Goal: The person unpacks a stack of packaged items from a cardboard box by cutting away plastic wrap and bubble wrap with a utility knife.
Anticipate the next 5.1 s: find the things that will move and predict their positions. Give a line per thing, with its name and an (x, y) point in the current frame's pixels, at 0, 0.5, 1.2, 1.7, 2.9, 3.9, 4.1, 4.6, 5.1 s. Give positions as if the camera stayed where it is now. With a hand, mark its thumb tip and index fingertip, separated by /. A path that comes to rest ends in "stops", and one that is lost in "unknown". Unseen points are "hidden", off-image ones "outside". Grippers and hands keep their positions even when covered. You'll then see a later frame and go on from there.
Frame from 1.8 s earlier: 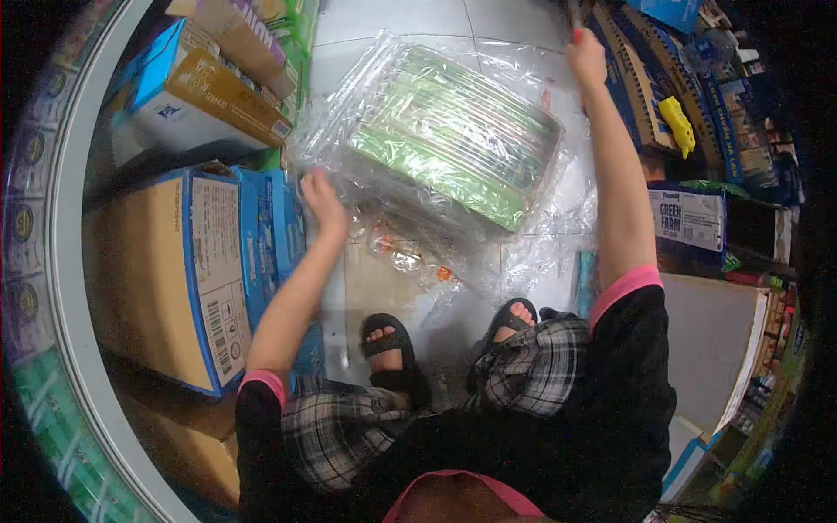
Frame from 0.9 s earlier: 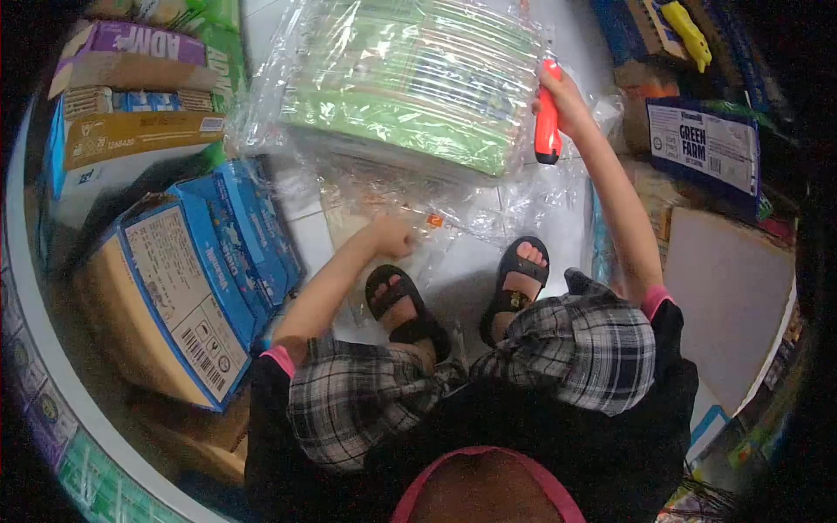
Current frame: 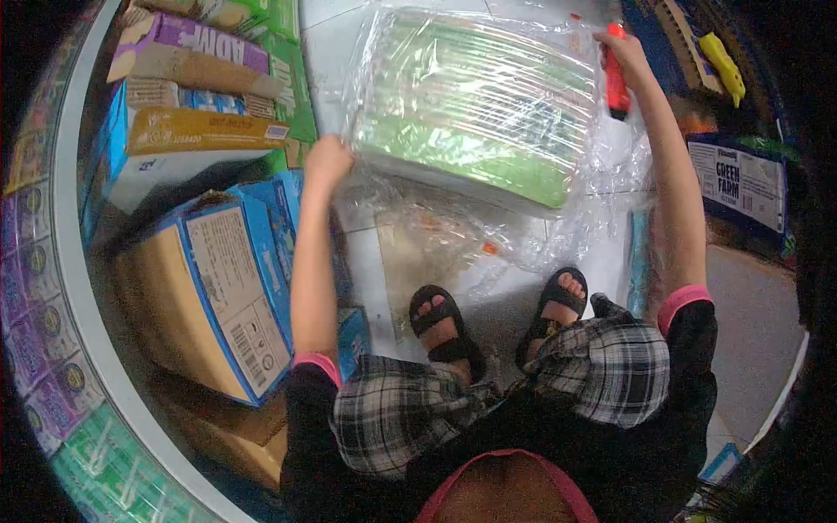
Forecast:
red utility knife: (615, 65) (626, 158) (589, 211) (629, 197) (619, 130) (558, 175) (553, 167) (547, 150) (564, 209)
green SUSU cardboard box: (476, 111) (510, 163) (564, 175) stops
clear air-column cushioning sheet: (464, 102) (251, 177) (505, 119) (512, 97) (512, 169) (510, 162) (505, 160) (513, 160) (482, 146)
clear air-column cushioning sheet: hidden (499, 149) (622, 140) hidden hidden hidden hidden hidden hidden
left hand: (347, 151)/(339, 153) (305, 180)/(304, 181) (433, 219)/(479, 183) (382, 151)/(387, 160) (479, 153)/(464, 128) (431, 122)/(424, 127) (432, 123)/(425, 129) (436, 115)/(436, 119) (398, 113)/(401, 119)
right hand: (595, 36)/(601, 46) (600, 153)/(610, 132) (576, 203)/(553, 167) (604, 179)/(598, 161) (598, 128)/(611, 118) (557, 196)/(555, 174) (550, 188)/(547, 166) (542, 167)/(538, 141) (564, 225)/(560, 201)

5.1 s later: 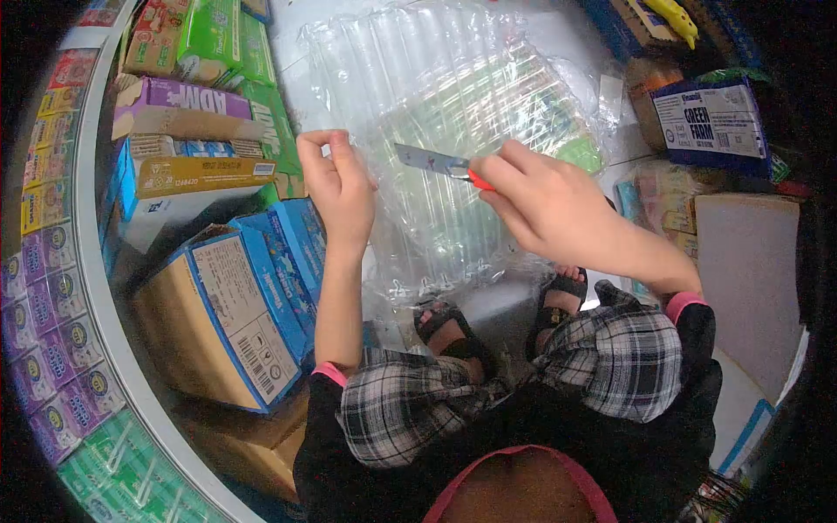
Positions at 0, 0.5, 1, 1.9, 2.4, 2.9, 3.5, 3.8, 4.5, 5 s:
red utility knife: (494, 180) (504, 159) (492, 170) (496, 162) (491, 172) (480, 172) (474, 168) (534, 174) (500, 146) (573, 144)
clear air-column cushioning sheet: (425, 146) (452, 164) (454, 159) (443, 161) (445, 171) (439, 177) (432, 167) (469, 171) stops
left hand: (339, 134)/(343, 138) (379, 138)/(384, 136) (402, 145)/(402, 128) (384, 140)/(382, 117) (387, 144)/(387, 127) (378, 154)/(380, 139) (368, 158)/(368, 141) (426, 179)/(363, 134) (486, 209)/(399, 148) (487, 209)/(401, 147)
right hand: (500, 195)/(487, 173) (498, 173)/(497, 152) (490, 182)/(485, 162) (495, 176)/(488, 154) (487, 182)/(481, 164) (480, 185)/(462, 166) (476, 180)/(466, 162) (525, 173)/(525, 161) (506, 150)/(504, 139) (556, 151)/(556, 139)

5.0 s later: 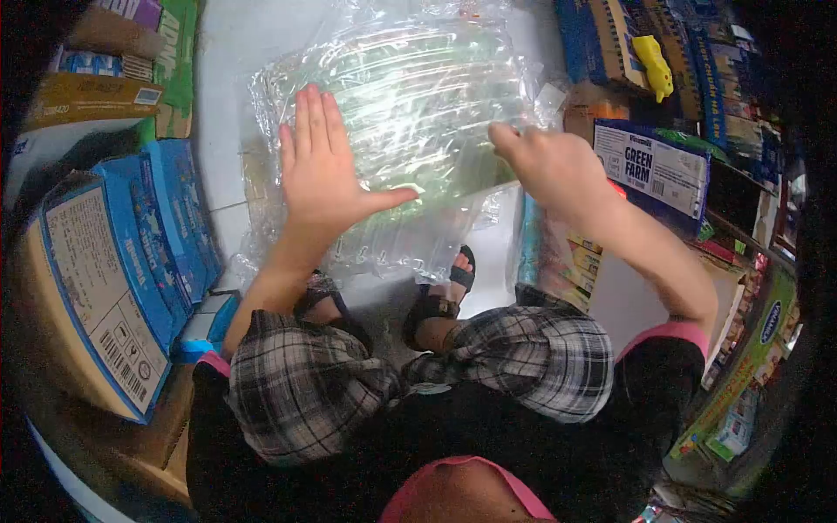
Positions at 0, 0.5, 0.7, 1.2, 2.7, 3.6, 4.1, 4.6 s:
red utility knife: (530, 150) (606, 187) (599, 151) (491, 122) (504, 121) (518, 162) (483, 140) (530, 109)
clear air-column cushioning sheet: (399, 141) (403, 140) (407, 140) (394, 138) (386, 151) (264, 141) (249, 157) (243, 177)
left hand: (407, 191)/(325, 96) (406, 194)/(327, 95) (403, 183)/(331, 95) (432, 183)/(443, 98) (456, 183)/(439, 80) (371, 128)/(351, 83) (337, 139)/(320, 100) (254, 142)/(242, 96)
right hand: (508, 151)/(513, 140) (599, 195)/(601, 181) (576, 162)/(596, 144) (456, 137)/(480, 85) (435, 127)/(453, 83) (496, 181)/(517, 162) (444, 151)/(491, 138) (515, 99)/(524, 119)

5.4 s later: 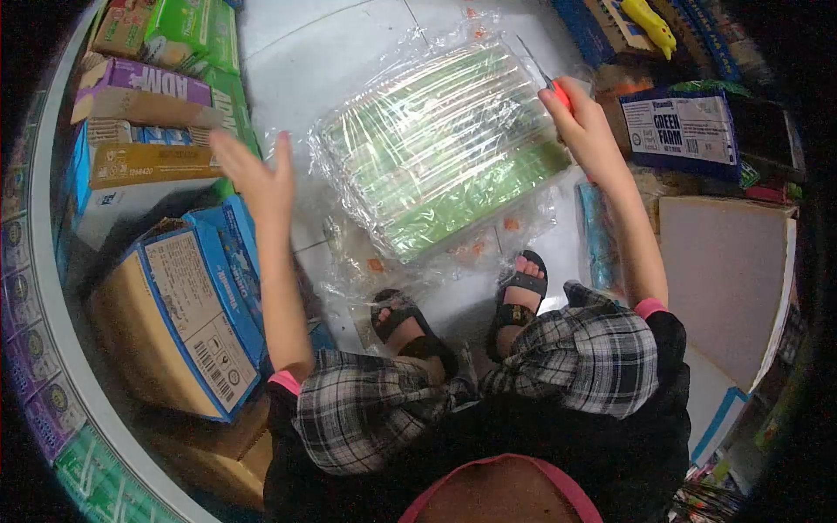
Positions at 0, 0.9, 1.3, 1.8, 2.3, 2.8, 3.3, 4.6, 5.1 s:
red utility knife: (560, 94) (536, 129) (549, 150) (565, 129) (563, 141) (475, 127) (472, 124) (578, 303) (583, 235)
green SUSU cardboard box: (447, 146) (434, 159) (441, 154) (446, 153) (450, 150) (462, 160) stops
clear air-column cushioning sheet: (290, 170) (271, 175) stops
left hand: (295, 139)/(239, 123) (423, 221)/(385, 171) (429, 250)/(421, 221) (443, 246)/(444, 241) (428, 172)/(397, 135) (415, 119)/(374, 84) (401, 99)/(377, 90) (401, 93)/(378, 81) (493, 209)/(498, 175)
right hand: (540, 95)/(548, 100) (516, 155)/(528, 121) (542, 187)/(528, 116) (546, 151)/(538, 107) (542, 116)/(544, 104) (436, 89)/(421, 67) (420, 89)/(409, 72) (560, 287)/(543, 257) (564, 229)/(573, 209)

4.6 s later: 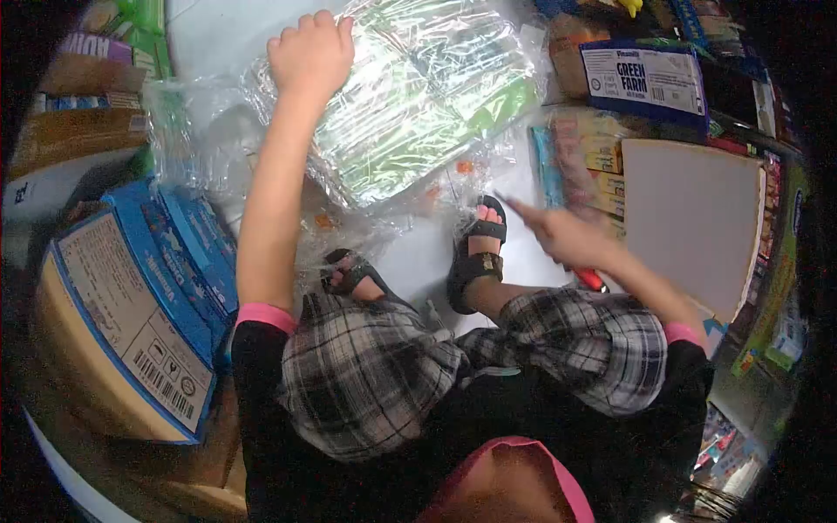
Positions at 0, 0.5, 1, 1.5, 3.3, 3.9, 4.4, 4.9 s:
red utility knife: (556, 243) (550, 174) (547, 145) (574, 122) hidden (621, 103) (624, 73) (602, 180)
clear air-column cushioning sheet: (399, 89) (399, 89) (371, 77) outside hidden outside (421, 30) (485, 117)
clear plastic bag with orange print: (399, 207) (399, 207) (399, 207) (399, 207) hidden outside stops
left hand: (347, 27)/(320, 18) (456, 147)/(462, 109) (311, 39)/(325, 35) unknown
right hand: (535, 228)/(512, 197) (531, 167)/(536, 147) (535, 124)/(548, 119) (571, 100)/(577, 95) unknown

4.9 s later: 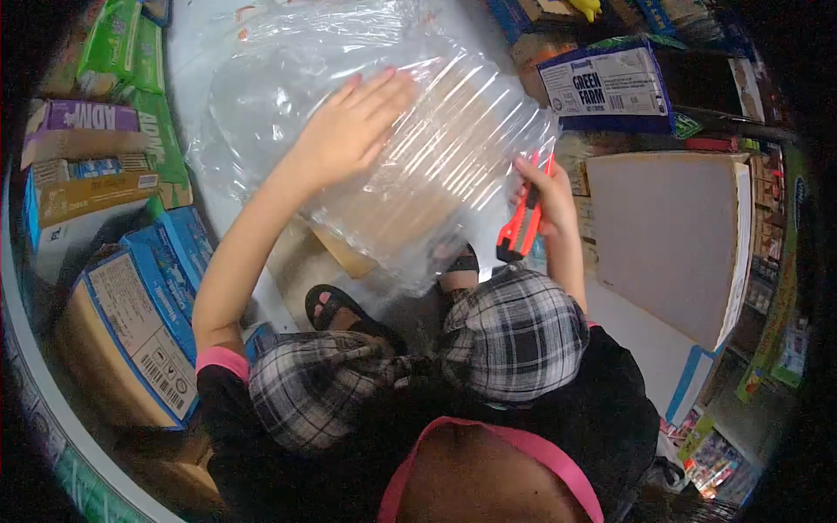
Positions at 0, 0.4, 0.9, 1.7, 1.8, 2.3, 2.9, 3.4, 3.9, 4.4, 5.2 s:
red utility knife: (528, 203) (554, 119) (441, 142) hidden hidden hidden (419, 136) (417, 139) (538, 222) (530, 221) (757, 219)
clear air-column cushioning sheet: (432, 157) (410, 153) (401, 161) (418, 145) (415, 146) (435, 141) (419, 148) (416, 149) (424, 152) (421, 149) (608, 76)
left hand: (387, 126)/(419, 95) (362, 120)/(378, 85) (357, 113)/(374, 77) (358, 125)/(373, 95) (361, 125)/(377, 93) (380, 138)/(383, 92) (362, 118)/(379, 87) (363, 120)/(377, 88) (360, 122)/(374, 88) (357, 122)/(365, 86) (313, 89)/(250, 34)
right hand: (516, 162)/(523, 162) (529, 101)/(542, 94) (439, 149)/(444, 138) (426, 163)/(418, 148) (428, 167)/(416, 148) (411, 158)/(410, 144) (433, 149)/(422, 131) (437, 154)/(424, 136) (538, 241)/(530, 220) (505, 214)/(524, 197) unknown

